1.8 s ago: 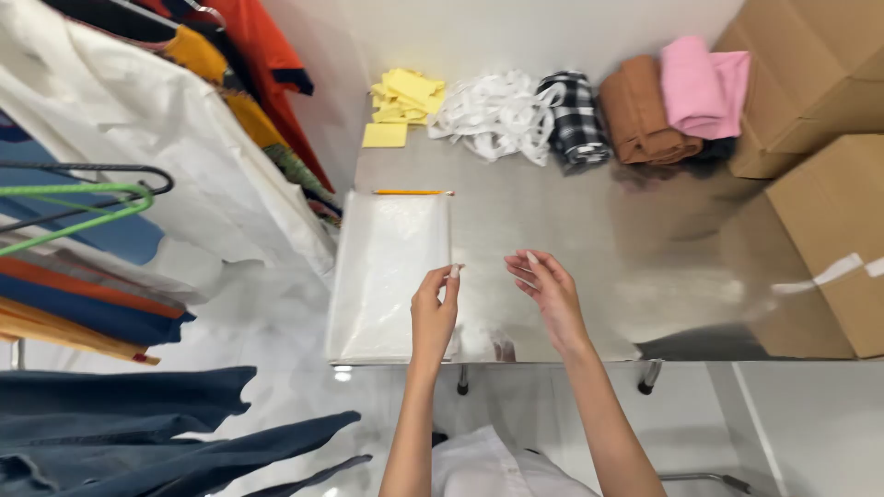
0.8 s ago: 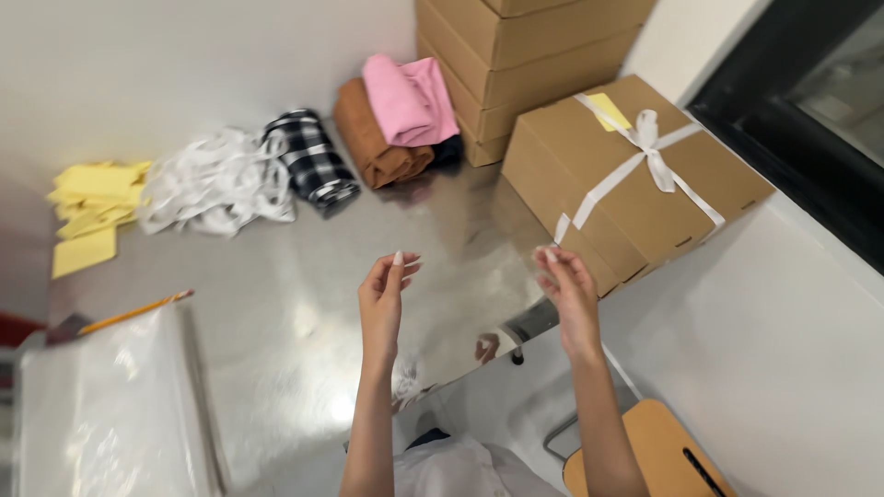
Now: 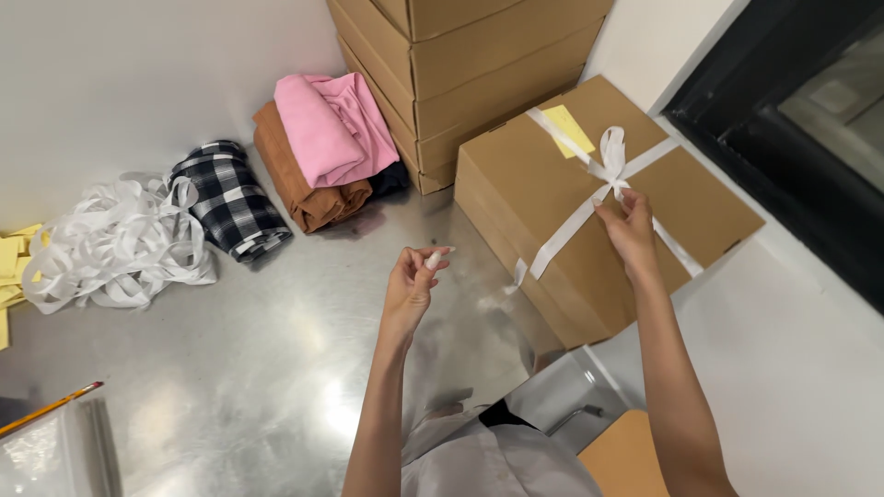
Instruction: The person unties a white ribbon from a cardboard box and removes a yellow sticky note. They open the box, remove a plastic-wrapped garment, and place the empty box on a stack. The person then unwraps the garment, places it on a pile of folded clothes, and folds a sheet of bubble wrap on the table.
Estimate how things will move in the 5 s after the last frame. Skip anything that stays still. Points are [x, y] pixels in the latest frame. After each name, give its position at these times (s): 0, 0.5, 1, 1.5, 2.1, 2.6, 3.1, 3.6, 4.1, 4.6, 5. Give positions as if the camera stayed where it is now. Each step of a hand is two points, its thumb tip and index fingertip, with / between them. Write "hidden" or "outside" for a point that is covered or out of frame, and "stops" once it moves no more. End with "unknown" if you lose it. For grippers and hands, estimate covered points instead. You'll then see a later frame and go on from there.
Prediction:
brown cardboard box: [608, 196] [608, 196] [617, 204] [611, 219] [322, 390] [296, 389] [278, 396] stops
white ribbon: [612, 179] [619, 175] [616, 170] [579, 203] [325, 358] [296, 343] [285, 369] stops
left hand: [438, 251]/[424, 270] [513, 218]/[499, 226] [542, 193]/[485, 215] [448, 241]/[410, 262] outside outside [247, 430]/[222, 423] [293, 390]/[296, 388] [298, 403]/[292, 399] [254, 409]/[244, 409] [303, 383]/[290, 373]
right hand: [592, 205]/[621, 193] [640, 176]/[633, 181] [626, 177]/[617, 174] [595, 213]/[585, 195] [325, 351]/[319, 349] [291, 340]/[293, 333] [306, 377]/[300, 359] [320, 377]/[301, 358] [322, 374]/[305, 359] [322, 374]/[329, 376] [322, 399]/[339, 401]

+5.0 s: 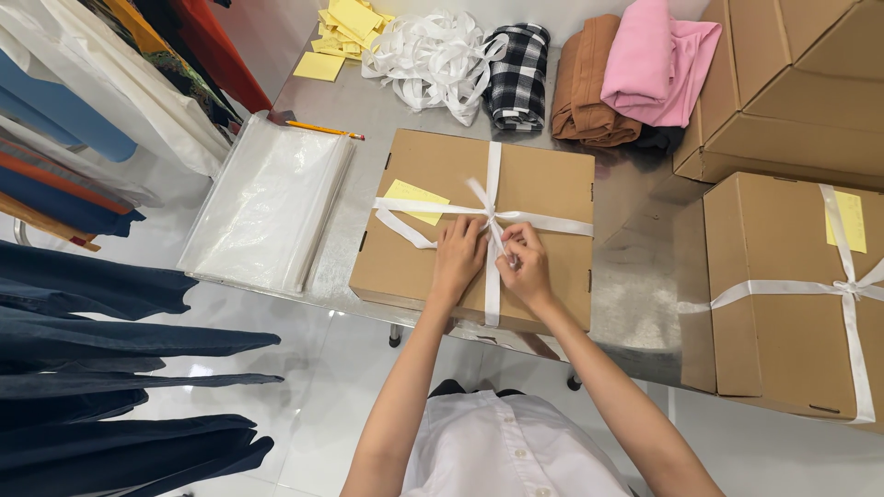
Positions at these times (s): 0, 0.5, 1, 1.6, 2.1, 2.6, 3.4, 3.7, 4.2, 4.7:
white ribbon: [490, 217] [486, 213] [486, 214] [484, 198] [483, 213] [483, 219] [512, 228] [517, 238] [470, 215] [467, 209]
left hand: [485, 239]/[484, 224] [420, 220]/[415, 216] [482, 239]/[484, 216] [475, 218]/[462, 185] [473, 219]/[471, 219] [466, 220]/[466, 232] [517, 252]/[514, 220] [517, 228]/[518, 200] [354, 180]/[347, 175] [363, 225]/[338, 224]
right hand: [501, 256]/[513, 266] [544, 229]/[540, 245] [601, 223]/[588, 196] [507, 210]/[508, 194] [512, 202]/[506, 196] [491, 185]/[480, 194] [587, 224]/[606, 214] [521, 258]/[542, 217] [559, 225]/[566, 219] [571, 223]/[592, 213]

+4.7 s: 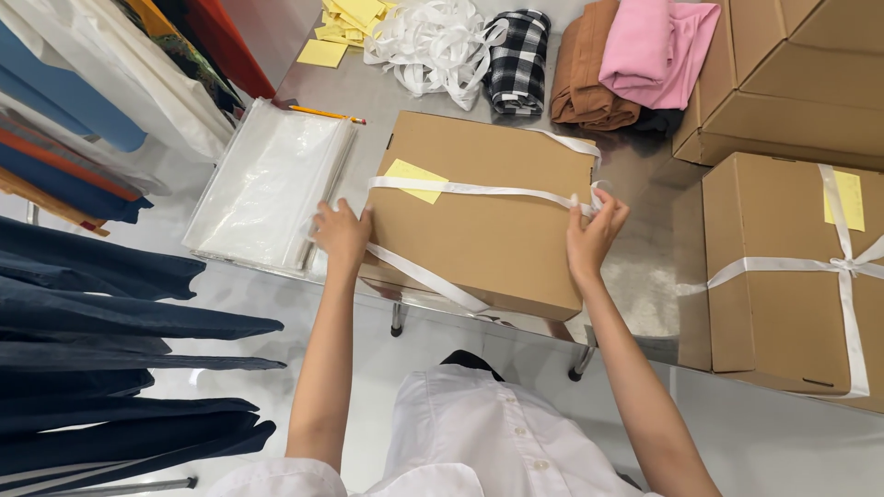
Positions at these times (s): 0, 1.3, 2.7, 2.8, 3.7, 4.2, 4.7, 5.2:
yellow sticky note: [416, 181] [420, 182] [343, 134] [337, 120] [375, 48] [360, 13] stops
left hand: [367, 207]/[343, 206] [422, 179]/[385, 166] [327, 157]/[328, 163] [322, 143]/[322, 149] [358, 61]/[361, 66] [343, 30]/[349, 39] [314, 46]/[327, 49] [403, 140]/[412, 145]
right hand: [573, 204]/[594, 193] [566, 217]/[569, 201] [469, 120]/[473, 107] [450, 115]/[460, 103] [419, 103]/[420, 115] [417, 103]/[418, 116] [413, 99]/[411, 98] [547, 194]/[555, 173]

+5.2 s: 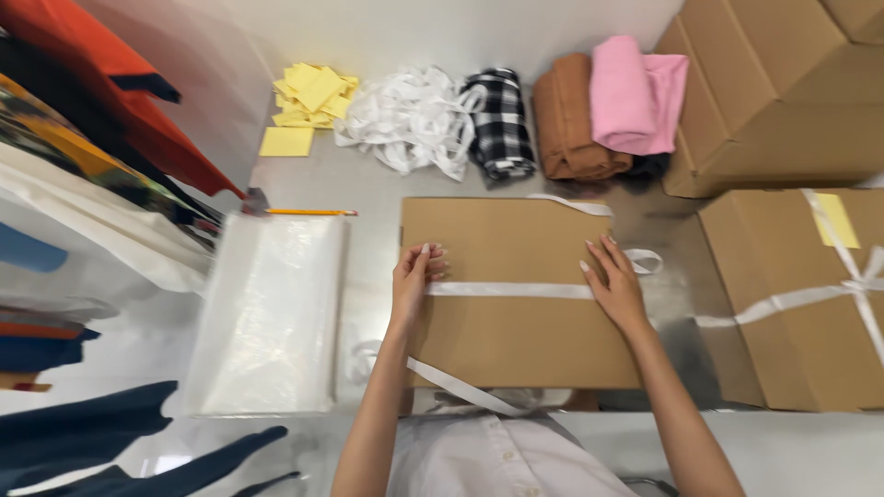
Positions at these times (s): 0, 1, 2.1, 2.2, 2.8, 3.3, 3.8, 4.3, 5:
white ribbon: [511, 290] [514, 289] [516, 348] [516, 348] [534, 403] [562, 422] [670, 448] [636, 472] [623, 469]
left hand: [428, 246]/[436, 246] [420, 283]/[406, 298] [395, 345]/[399, 354] [392, 347]/[398, 356] [430, 408]/[428, 399] [558, 390]/[558, 401] [601, 368]/[591, 363] [624, 396]/[629, 400] [597, 452]/[594, 453]
right hand: [585, 268]/[588, 244] [616, 278]/[628, 279] [643, 355]/[637, 367] [639, 362]/[636, 376] [637, 388]/[632, 393] [659, 413]/[651, 411] outside outside [659, 463]/[655, 432]

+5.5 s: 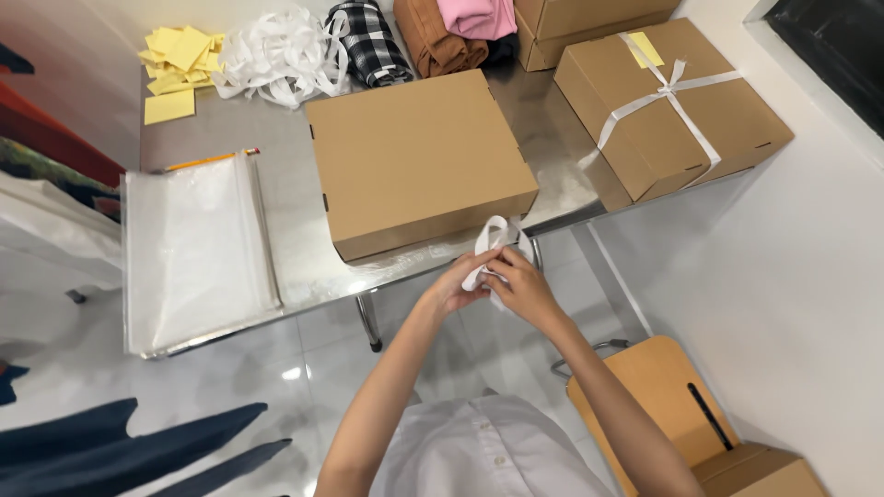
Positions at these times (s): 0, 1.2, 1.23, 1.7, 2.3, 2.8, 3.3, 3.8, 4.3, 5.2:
brown cardboard box: [420, 163] [420, 163] [420, 163] [420, 163] [420, 163] [420, 163] [426, 169] [437, 146] [434, 73] [457, 132]
white ribbon: [497, 255] [451, 240] [449, 237] [404, 106] [291, 1] [291, 31] stops
left hand: [499, 249]/[500, 257] [451, 267]/[455, 247] [449, 263]/[453, 243] [357, 92]/[350, 76] [271, 49]/[277, 57] [287, 68]/[295, 73] [340, 156]/[325, 182] [347, 136]/[348, 151] [344, 148]/[312, 96] [387, 205]/[299, 141]
right hand: [481, 279]/[483, 274] [436, 226]/[445, 220] [434, 221]/[444, 216] [392, 88]/[399, 93] outside/[318, 5] [397, 42]/[394, 47] [510, 160]/[540, 146] [517, 131]/[534, 132] [517, 37]/[559, 13] [540, 161]/[594, 82]

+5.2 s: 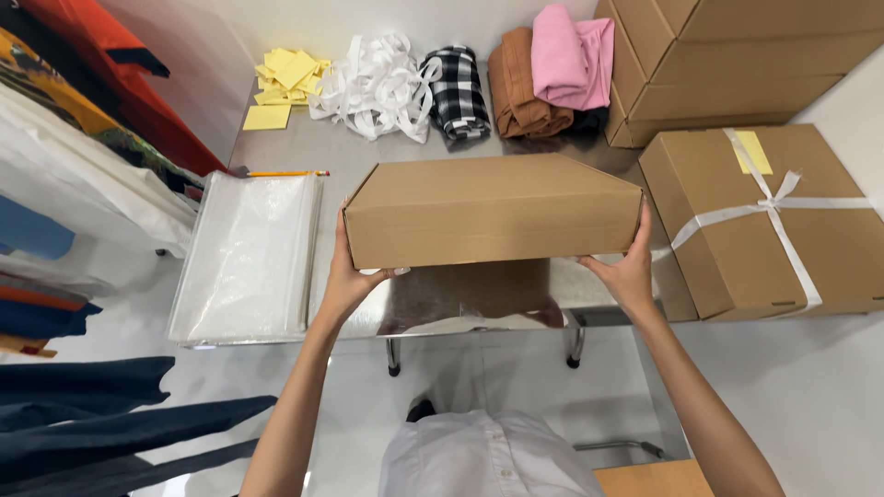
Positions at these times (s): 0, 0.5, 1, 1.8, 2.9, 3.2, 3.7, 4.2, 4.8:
brown cardboard box: [493, 210] [488, 236] [487, 248] [497, 265] [494, 191] [481, 152] [470, 162] [468, 160] [462, 164]
left hand: [403, 270]/[337, 195] [410, 317]/[353, 267] [404, 326]/[359, 273] [362, 317]/[366, 288] [343, 90]/[323, 55] [359, 73]/[346, 38] [377, 109]/[368, 86] [376, 117]/[364, 97] [403, 192]/[392, 180]
right hand: [571, 258]/[647, 194] [564, 309]/[631, 262] [574, 312]/[633, 269] [650, 296]/[644, 296] [642, 111]/[673, 86] [589, 105]/[620, 91] [566, 142]/[581, 137] [557, 152]/[577, 139] [524, 232]/[548, 220]

